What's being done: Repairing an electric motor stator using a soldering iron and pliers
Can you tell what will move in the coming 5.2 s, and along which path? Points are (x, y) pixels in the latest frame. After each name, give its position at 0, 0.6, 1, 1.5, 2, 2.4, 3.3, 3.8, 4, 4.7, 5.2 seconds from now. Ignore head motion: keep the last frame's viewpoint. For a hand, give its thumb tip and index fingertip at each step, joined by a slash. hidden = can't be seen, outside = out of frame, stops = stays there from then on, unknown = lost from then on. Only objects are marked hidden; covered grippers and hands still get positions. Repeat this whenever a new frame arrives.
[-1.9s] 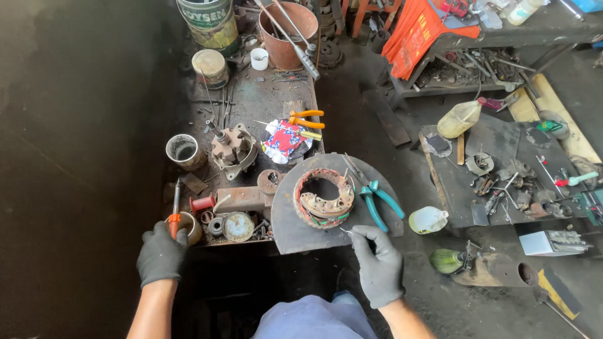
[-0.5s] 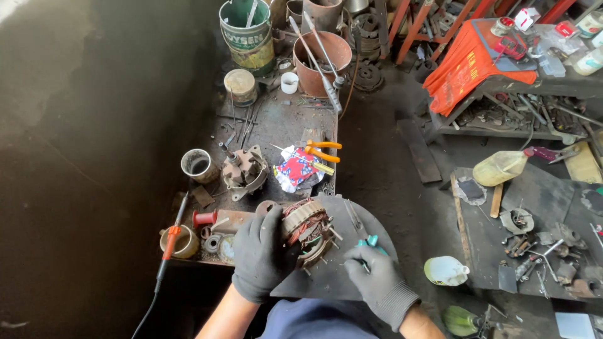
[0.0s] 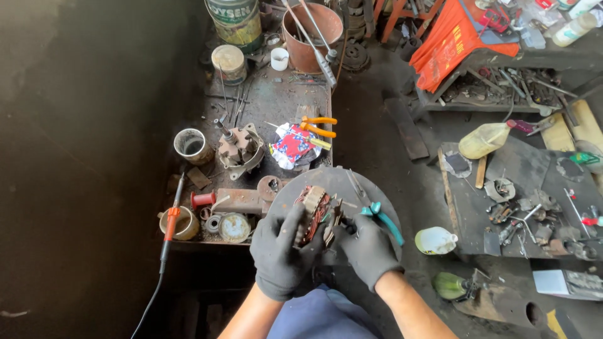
copper-wound stator ring: (315, 218) (319, 224) (321, 226) (318, 228) (319, 226) (320, 219) (311, 208) (317, 204) (316, 208) (318, 233) (311, 222)
left hand: (321, 222)/(301, 205) (328, 218)/(317, 192) (341, 225)/(316, 207) (342, 199)/(350, 194) (319, 191)/(321, 189) (312, 185)/(307, 187) (285, 188)/(290, 179) (304, 201)/(307, 177) (298, 203)/(302, 194) (308, 228)/(299, 217) (309, 271)/(307, 243)
right hand: (332, 225)/(341, 228) (330, 219)/(334, 208) (333, 219)/(337, 213) (332, 219)/(336, 213) (335, 185)/(332, 173) (356, 227)/(342, 187) (330, 212)/(332, 195) (327, 209)/(331, 190) (331, 220)/(333, 181) (341, 210)/(326, 186) (316, 198)/(292, 189)

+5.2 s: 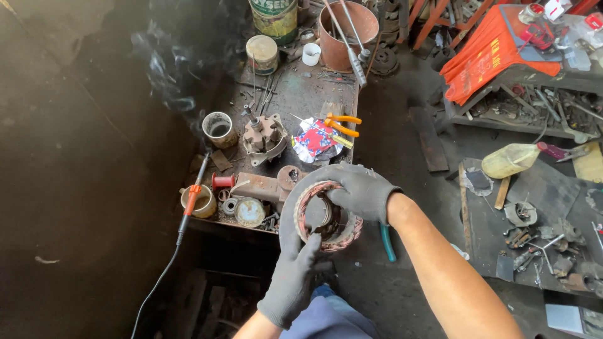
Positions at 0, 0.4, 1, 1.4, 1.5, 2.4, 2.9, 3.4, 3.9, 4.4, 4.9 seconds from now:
orange-handled soldering iron: (194, 190) (194, 190) (194, 190) (194, 190) (194, 190) (194, 190) (194, 190) (194, 190) (194, 190) (193, 188) (182, 190)
left hand: (321, 262)/(323, 234) (328, 244)/(334, 237) (298, 231)/(290, 225) (305, 223)/(296, 202) (300, 220)/(297, 202) (315, 207)/(309, 185) (317, 204)/(320, 179) (320, 204)/(325, 172) (272, 214)/(263, 184) (191, 217)/(172, 216) (179, 221)/(169, 228)
right hand: (335, 193)/(312, 181) (324, 197)/(306, 195) (320, 200)/(306, 189) (316, 190)/(312, 174) (332, 177)/(325, 167) (353, 197)/(351, 184) (353, 203)/(347, 186) (351, 204)/(356, 180) (389, 229)/(403, 201) (430, 261)/(433, 248) (424, 264)/(427, 251)

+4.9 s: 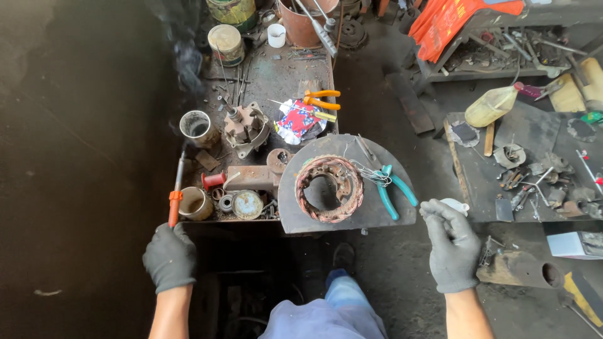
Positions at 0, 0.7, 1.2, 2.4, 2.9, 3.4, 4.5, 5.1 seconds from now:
orange-handled soldering iron: (175, 197) (354, 241) (381, 252) (416, 276) (412, 285) (408, 292) (378, 187) (378, 177)
bundle of solder wire: (373, 174) (373, 174) (373, 174) (373, 174) (373, 174) (361, 153) hidden hidden
left hand: (180, 227)/(171, 237) (337, 300)/(321, 279) (351, 331)/(355, 281) (275, 202)/(275, 200) (331, 129)/(332, 120) (332, 114)/(329, 123) (312, 201)/(302, 180) (313, 181)/(303, 175)
right hand: (432, 216)/(433, 203) (359, 292)/(348, 281) (358, 283)/(362, 275) (389, 307)/(394, 290) unknown

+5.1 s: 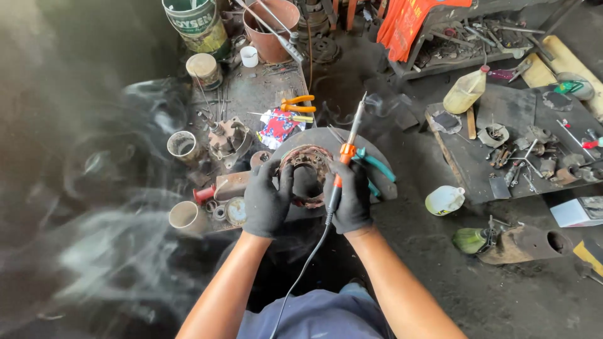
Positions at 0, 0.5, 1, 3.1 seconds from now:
orange-handled soldering iron: (348, 151) (349, 158) (372, 125) (401, 165)
left hand: (290, 166)/(281, 163) (289, 179)/(276, 161) (288, 188)/(266, 170) (288, 155)/(296, 158)
right hand: (329, 174)/(335, 165) (331, 182)/(333, 172) (354, 154)/(358, 141) (397, 178)/(390, 174)

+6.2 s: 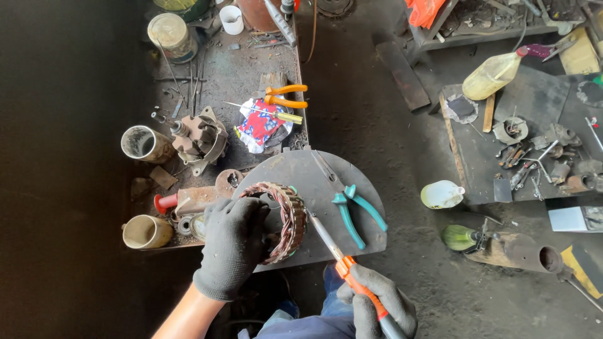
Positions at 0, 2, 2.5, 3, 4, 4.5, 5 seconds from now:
orange-handled soldering iron: (346, 266) hidden hidden (330, 277) (333, 266) (334, 267) (344, 269)
left hand: (278, 237)/(263, 217) (266, 237)/(263, 221) (271, 233)/(265, 221) (271, 232)/(265, 220) (264, 234)/(262, 224) (262, 230)/(261, 229) (263, 227)/(262, 229)

